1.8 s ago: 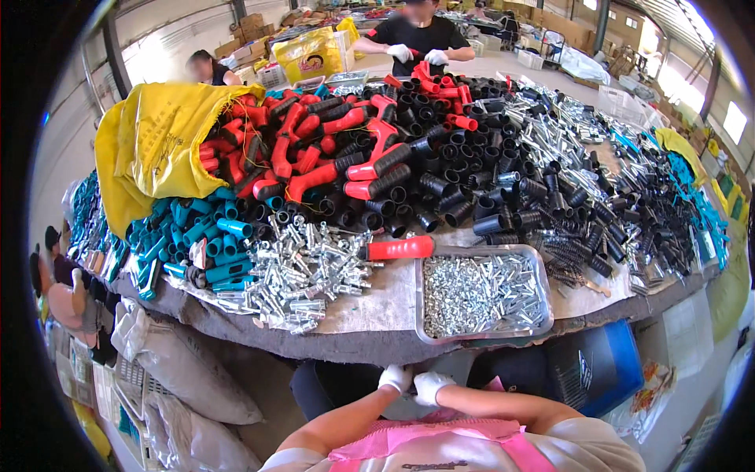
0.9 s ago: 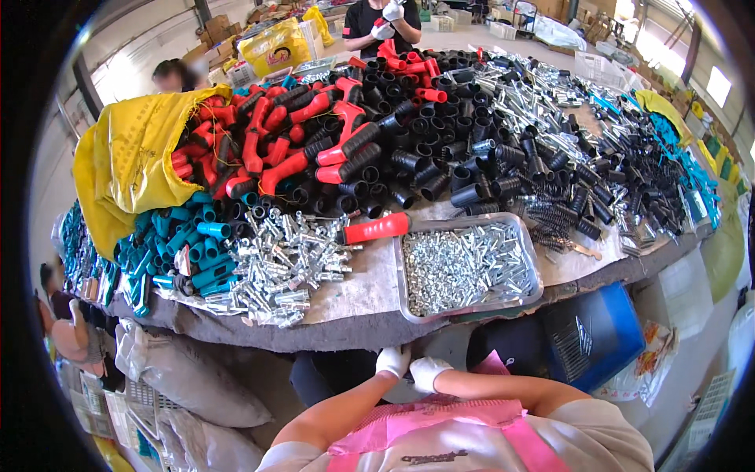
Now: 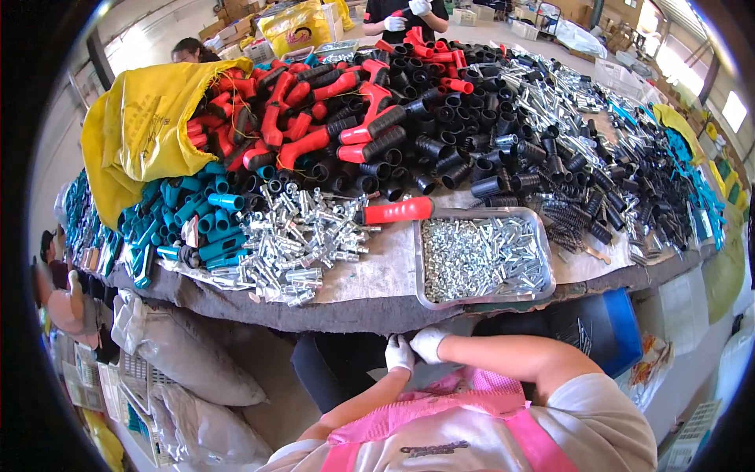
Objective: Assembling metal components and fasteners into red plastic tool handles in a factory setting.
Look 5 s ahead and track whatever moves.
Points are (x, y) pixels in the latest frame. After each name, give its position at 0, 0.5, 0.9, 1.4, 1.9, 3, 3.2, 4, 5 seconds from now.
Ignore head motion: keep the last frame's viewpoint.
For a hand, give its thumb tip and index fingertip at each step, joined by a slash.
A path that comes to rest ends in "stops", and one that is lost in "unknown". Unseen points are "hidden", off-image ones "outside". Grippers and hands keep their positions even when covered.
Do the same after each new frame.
assembled red and black tool: hidden hidden hidden hidden hidden hidden hidden (409, 352) (533, 471)
left hand: (401, 335)/(397, 333) (413, 335)/(409, 335) (400, 339)/(402, 333) (377, 329)/(389, 327) (409, 333)/(406, 331) (394, 332)/(399, 326) (390, 339)/(393, 328) (396, 341)/(403, 331) (479, 332)/(480, 314)
right hand: (422, 354)/(422, 351) (422, 362)/(426, 357) (408, 366)/(409, 364) (402, 358)/(399, 353) (414, 365)/(417, 361) (401, 365)/(402, 363) unknown

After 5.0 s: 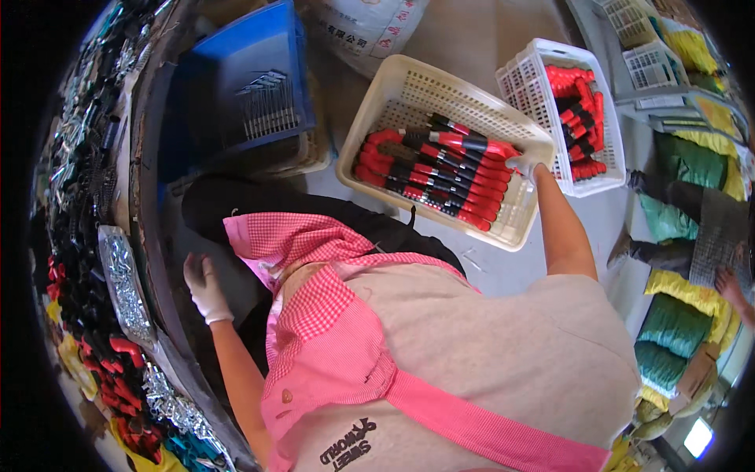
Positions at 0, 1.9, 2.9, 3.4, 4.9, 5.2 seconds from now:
red angled plastic handle: (126, 350) (126, 350) (115, 337) (123, 342) stops
slotted metal bar: hidden hidden hidden hidden (75, 130) (85, 115)
left hand: (202, 262)/(193, 254) (188, 360)/(187, 347) (135, 337)/(125, 341) (147, 369)/(148, 367) (140, 353)/(130, 363) (143, 354)/(137, 357)
right hand: (507, 161)/(505, 145) (364, 173)/(368, 173) (104, 184)/(103, 190) (98, 227)/(98, 227) (81, 131)/(81, 123) (87, 115)/(86, 105)

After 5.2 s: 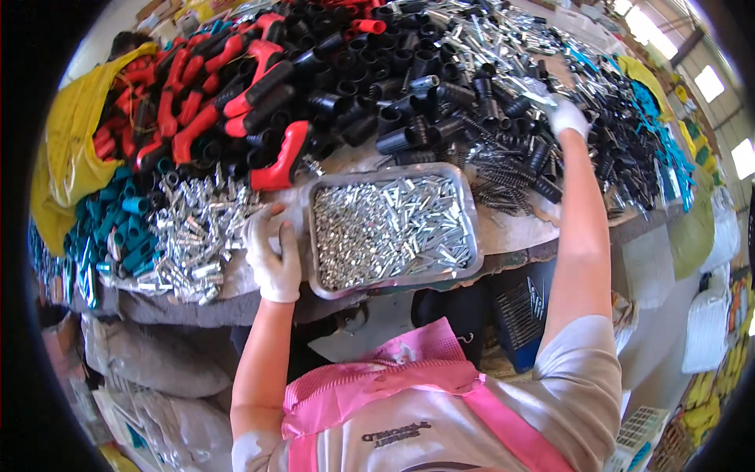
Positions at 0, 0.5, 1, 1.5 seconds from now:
silver cylindrical metal fitting: hidden hidden (288, 311) (327, 327)
slotted metal bar: (538, 99) (374, 284) (339, 329) (373, 350)
left hand: (282, 230)/(273, 212) (370, 295)/(352, 245) (278, 304)/(298, 296) (317, 321)/(328, 319)
right hand: (541, 106)/(547, 97) (404, 286)/(386, 263) (374, 343)/(358, 326) (370, 359)/(366, 338)

